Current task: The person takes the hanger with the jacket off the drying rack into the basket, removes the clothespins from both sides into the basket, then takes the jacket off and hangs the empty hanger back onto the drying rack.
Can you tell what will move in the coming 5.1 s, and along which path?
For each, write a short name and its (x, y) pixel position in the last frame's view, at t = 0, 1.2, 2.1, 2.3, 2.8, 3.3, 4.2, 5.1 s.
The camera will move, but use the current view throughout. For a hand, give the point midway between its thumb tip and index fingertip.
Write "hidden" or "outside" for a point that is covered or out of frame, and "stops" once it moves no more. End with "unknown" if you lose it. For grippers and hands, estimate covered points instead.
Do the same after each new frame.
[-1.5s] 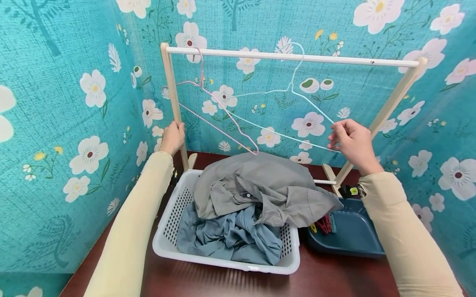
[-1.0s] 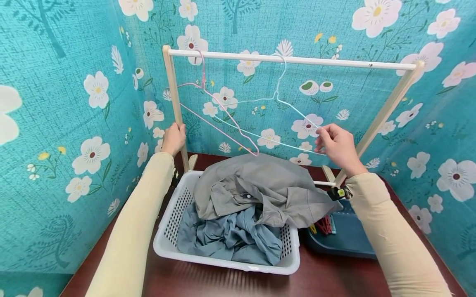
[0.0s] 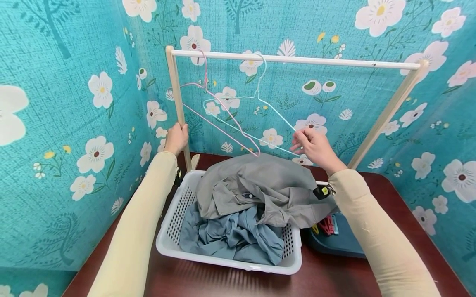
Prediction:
left hand: (189, 128) (219, 164) (242, 166) (243, 159) (243, 201) (242, 186) (254, 166) (235, 166)
right hand: (298, 135) (332, 196) (310, 200) (306, 185) (271, 195) (300, 176) (297, 170) (287, 168)

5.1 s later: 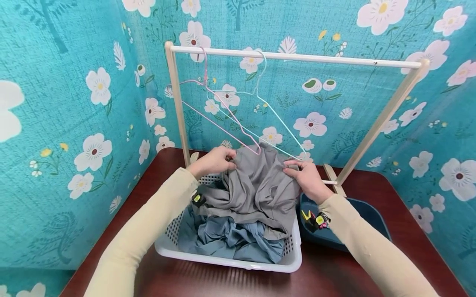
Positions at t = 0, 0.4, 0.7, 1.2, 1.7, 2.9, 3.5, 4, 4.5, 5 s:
left hand: (235, 165) (241, 202) (243, 207) (230, 166) (238, 157) (250, 167) (245, 202) (234, 157) (242, 150) (251, 154)
right hand: (287, 167) (264, 196) (267, 197) (297, 176) (291, 168) (274, 169) (266, 193) (285, 172) (271, 155) (262, 159)

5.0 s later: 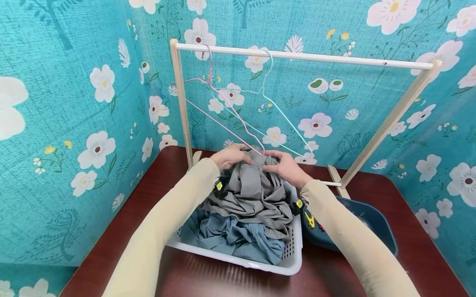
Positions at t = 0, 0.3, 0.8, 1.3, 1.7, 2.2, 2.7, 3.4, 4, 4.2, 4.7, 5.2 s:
gray jacket: (252, 193) (254, 195) (250, 201) (250, 201) (249, 199) (249, 196) (252, 211) (249, 216) (248, 215) (248, 213) (249, 212) (247, 218)
left hand: (255, 155) (259, 167) (251, 208) (249, 172) (241, 157) (254, 154) (255, 183) (246, 194) (233, 162) (238, 167) (248, 161) (240, 198)
right hand: (266, 160) (269, 171) (259, 207) (277, 171) (273, 166) (264, 155) (259, 183) (261, 191) (265, 161) (258, 162) (254, 164) (258, 201)

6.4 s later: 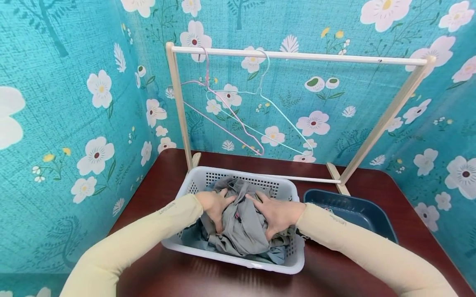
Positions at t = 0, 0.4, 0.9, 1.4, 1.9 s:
left hand: (235, 215) (232, 215) (230, 216) (232, 214) (229, 203)
right hand: (258, 216) (251, 217) (248, 214) (248, 212) (259, 202)

